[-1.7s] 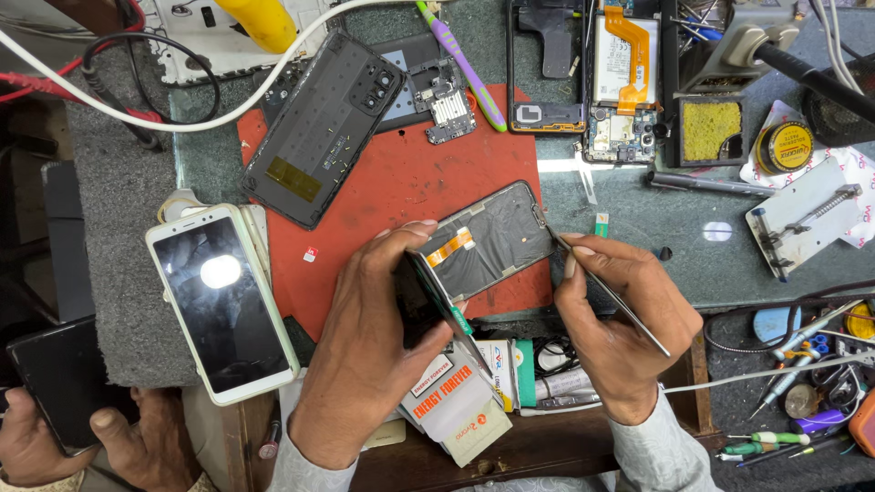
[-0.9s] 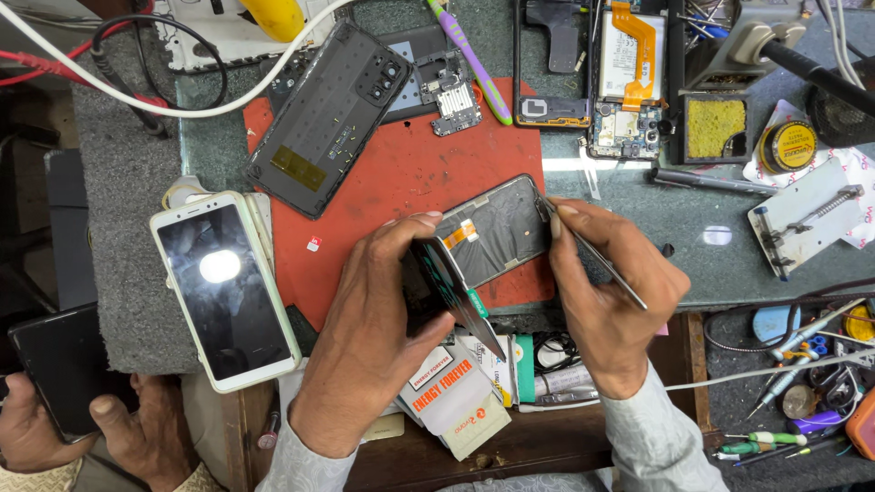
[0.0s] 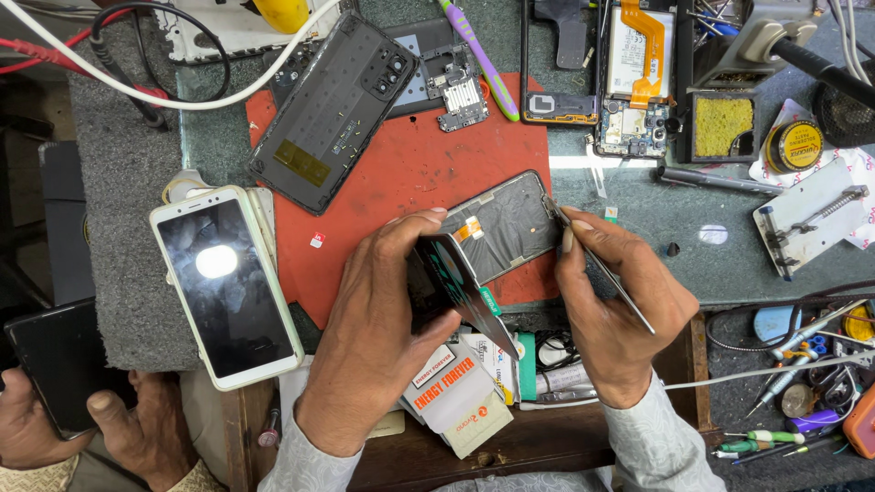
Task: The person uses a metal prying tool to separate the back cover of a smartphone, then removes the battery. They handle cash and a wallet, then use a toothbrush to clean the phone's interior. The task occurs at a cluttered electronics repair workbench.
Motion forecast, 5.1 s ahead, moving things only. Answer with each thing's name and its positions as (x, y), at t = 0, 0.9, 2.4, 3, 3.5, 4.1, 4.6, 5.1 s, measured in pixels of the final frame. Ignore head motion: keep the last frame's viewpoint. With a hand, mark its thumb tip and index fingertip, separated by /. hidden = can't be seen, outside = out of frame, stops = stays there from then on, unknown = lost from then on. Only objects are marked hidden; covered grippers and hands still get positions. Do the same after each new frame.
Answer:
metal tweezers: (604, 271) (593, 256) (604, 248) (594, 244) (603, 236) (593, 248) (572, 265) (576, 271)
right hand: (568, 232)/(581, 227) (562, 218)/(573, 216) (556, 209)/(568, 213) (549, 208)/(561, 202) (560, 203)/(569, 197) (550, 211)/(561, 208) (528, 227)/(537, 225) (536, 226)/(544, 220)

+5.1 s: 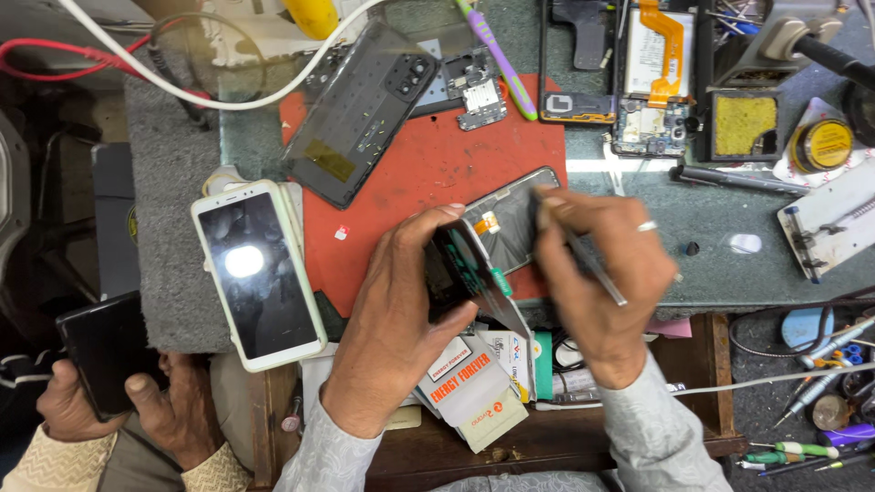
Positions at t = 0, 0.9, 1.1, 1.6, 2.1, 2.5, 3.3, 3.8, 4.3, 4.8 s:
metal tweezers: (585, 257) (561, 261) (552, 263) (584, 254) (572, 255) (654, 241) (705, 213) (686, 232) (633, 295) (741, 215)
gray open phone chassis: (502, 230) (496, 236) (493, 238) (499, 233) (499, 234) (507, 229) (518, 230) (521, 218) (461, 288) (479, 252)
replacement phone screen with HD+ film: (479, 275) (471, 285) (471, 285) (474, 283) (475, 285) (475, 283) (480, 287) (501, 271) (524, 238) (593, 204)
left hand: (475, 312)/(447, 214) (478, 313)/(449, 219) (477, 312)/(449, 219) (478, 309)/(447, 214) (479, 312)/(449, 216) (478, 310)/(451, 216) (479, 311)/(458, 218) (484, 312)/(459, 216) (483, 302)/(455, 204) (473, 320)/(388, 228)
right hand: (547, 213)/(554, 207) (525, 229)/(534, 227) (516, 230)/(525, 228) (542, 212)/(547, 208) (537, 220)/(547, 220) (596, 197)/(600, 186) (633, 223)/(636, 213) (620, 218)/(629, 213) (564, 265)/(586, 227) (669, 182)/(703, 153)

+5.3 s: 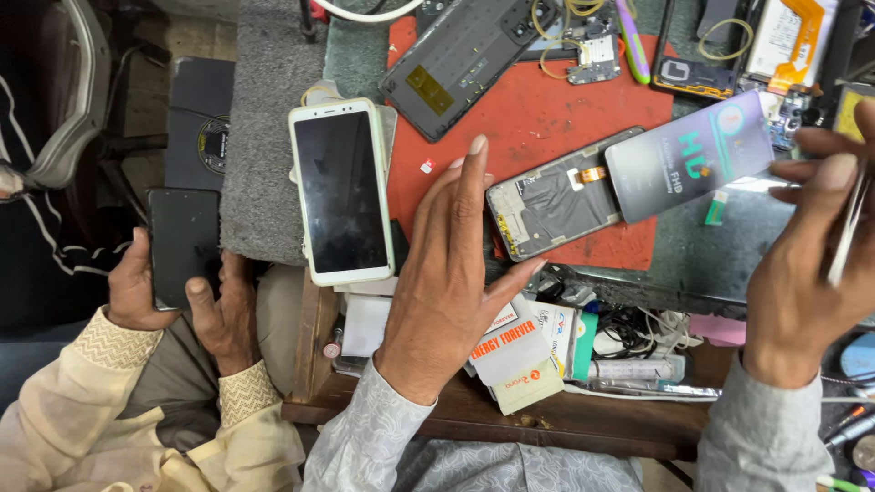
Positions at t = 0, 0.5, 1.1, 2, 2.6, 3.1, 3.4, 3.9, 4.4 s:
metal tweezers: (848, 225) (600, 277) (601, 291) (592, 294) (578, 288) (573, 266) stops
left hand: (545, 267)/(475, 144) (531, 276)/(463, 145) (531, 274)/(467, 145) (528, 271)/(465, 144) (528, 272)/(464, 145) (527, 276)/(453, 141) stops
right hand: (821, 183)/(835, 132) (553, 257)/(558, 238) (554, 272)/(549, 246) (546, 270)/(540, 250) (536, 264)/(532, 241) (532, 239)/(529, 221) (534, 243)/(532, 222) (536, 242)/(533, 220) (529, 239)/(528, 217)

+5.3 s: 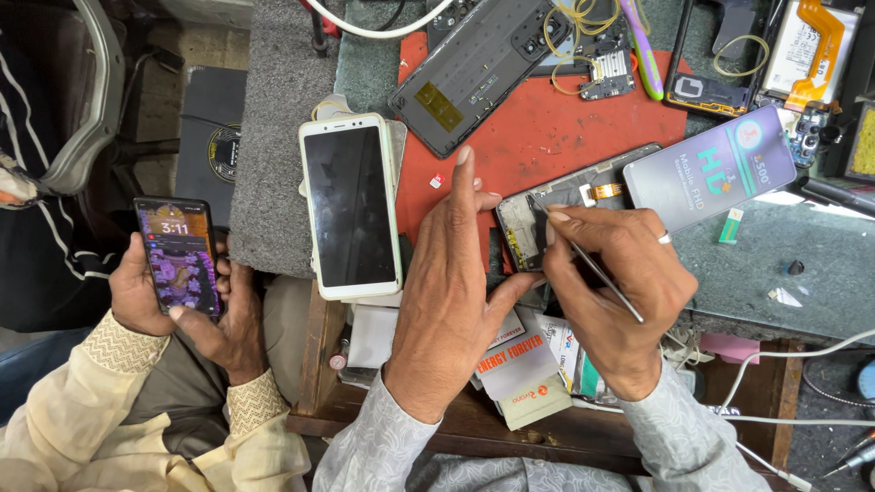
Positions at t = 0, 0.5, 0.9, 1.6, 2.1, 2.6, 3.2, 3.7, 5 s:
metal tweezers: (591, 264) (606, 255) (581, 262) (613, 253) (616, 257) (637, 245) (566, 271) (576, 280) (631, 304)
left hand: (536, 286)/(458, 151) (538, 281)/(460, 148) (530, 284)/(470, 149) (537, 283)/(472, 151) (539, 281)/(476, 151) (540, 283)/(474, 152) (520, 280)/(472, 150) (530, 287)/(469, 149) (545, 295)/(485, 154)
right hand: (555, 232)/(564, 221) (563, 221)/(571, 209) (543, 229)/(552, 221) (564, 218)/(573, 207) (572, 213)/(584, 198) (590, 204)/(600, 189) (524, 242)/(533, 229) (534, 257)/(534, 240) (590, 279)/(593, 259)

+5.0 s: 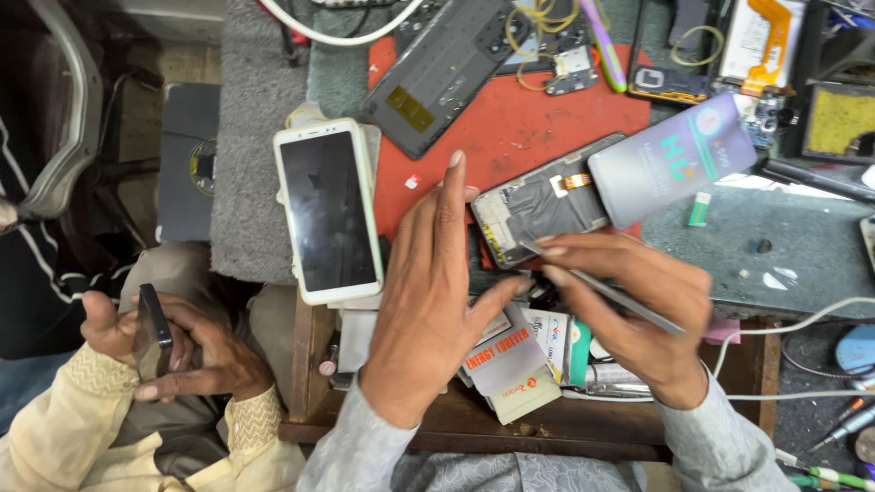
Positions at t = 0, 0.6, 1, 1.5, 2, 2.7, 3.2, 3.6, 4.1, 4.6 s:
metal tweezers: (606, 290) (764, 290) outside (734, 272) (718, 204) (818, 244) (686, 249) (669, 241) (663, 242) (659, 237)
gray open phone chassis: (548, 204) (586, 218) (648, 158) (631, 252) (622, 225) (635, 219) (623, 213) (621, 211) stops
replacement phone screen with HD+ film: (673, 160) (700, 160) (776, 170) (597, 129) (521, 215) (512, 202) (532, 194) (523, 194) stops
left hand: (524, 286)/(454, 150) (634, 193)/(596, 114) (670, 190)/(643, 156) (576, 199)/(562, 190) (552, 256)/(539, 245) (628, 288)/(628, 206) (605, 264)/(610, 147) (604, 264)/(597, 159) stops
right hand: (566, 268)/(567, 248) (745, 269)/(748, 248) (863, 310)/(871, 275) (676, 249)/(665, 217) (665, 194)/(646, 177) (770, 199)/(766, 159) (649, 223)/(669, 204) (633, 220)/(654, 205) (627, 222)/(647, 203) (623, 216)/(642, 203)

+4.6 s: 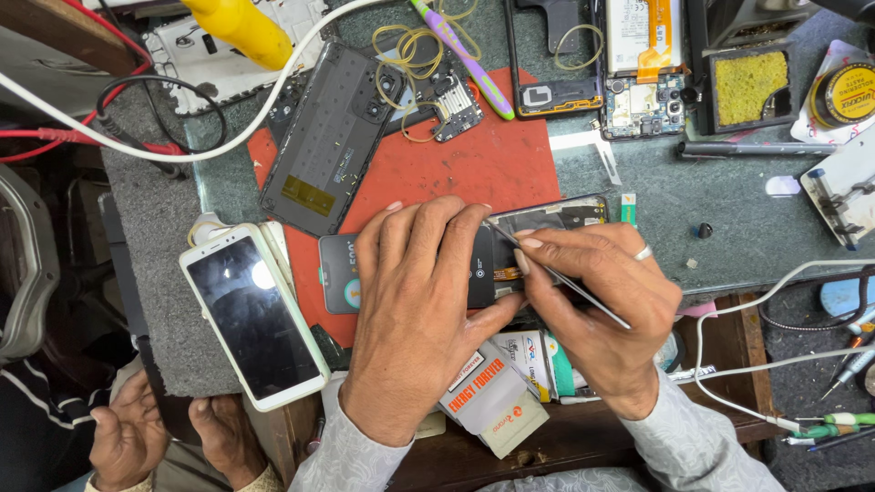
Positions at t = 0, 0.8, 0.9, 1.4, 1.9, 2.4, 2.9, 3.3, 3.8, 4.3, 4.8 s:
metal tweezers: (562, 276) (656, 245) (663, 257) (602, 265) (581, 259) (657, 237) (676, 231) (676, 237) (689, 243) (694, 290) (685, 319)
gray open phone chassis: (522, 242) (549, 242) (547, 240) (529, 233) (518, 232) (525, 234) (527, 236) (528, 233) (538, 229) (576, 219) (574, 217)
left hand: (519, 306)/(482, 207) (523, 294)/(484, 204) (521, 296)/(483, 203) (525, 292)/(475, 206) (527, 294)/(470, 208) (527, 293)/(470, 208) (527, 289)/(469, 204) (528, 292)/(472, 203) (535, 287)/(480, 192) (590, 278)/(579, 188) (592, 275)/(580, 185)
right hand: (525, 257)/(534, 246) (610, 213)/(624, 206) (607, 226)/(625, 211) (544, 245)/(563, 227) (530, 236)/(542, 213) (590, 204)/(605, 191) (605, 194)/(620, 180) (614, 196)/(630, 186) (634, 202)/(650, 189) (662, 239)/(660, 213) (658, 279)/(666, 253)

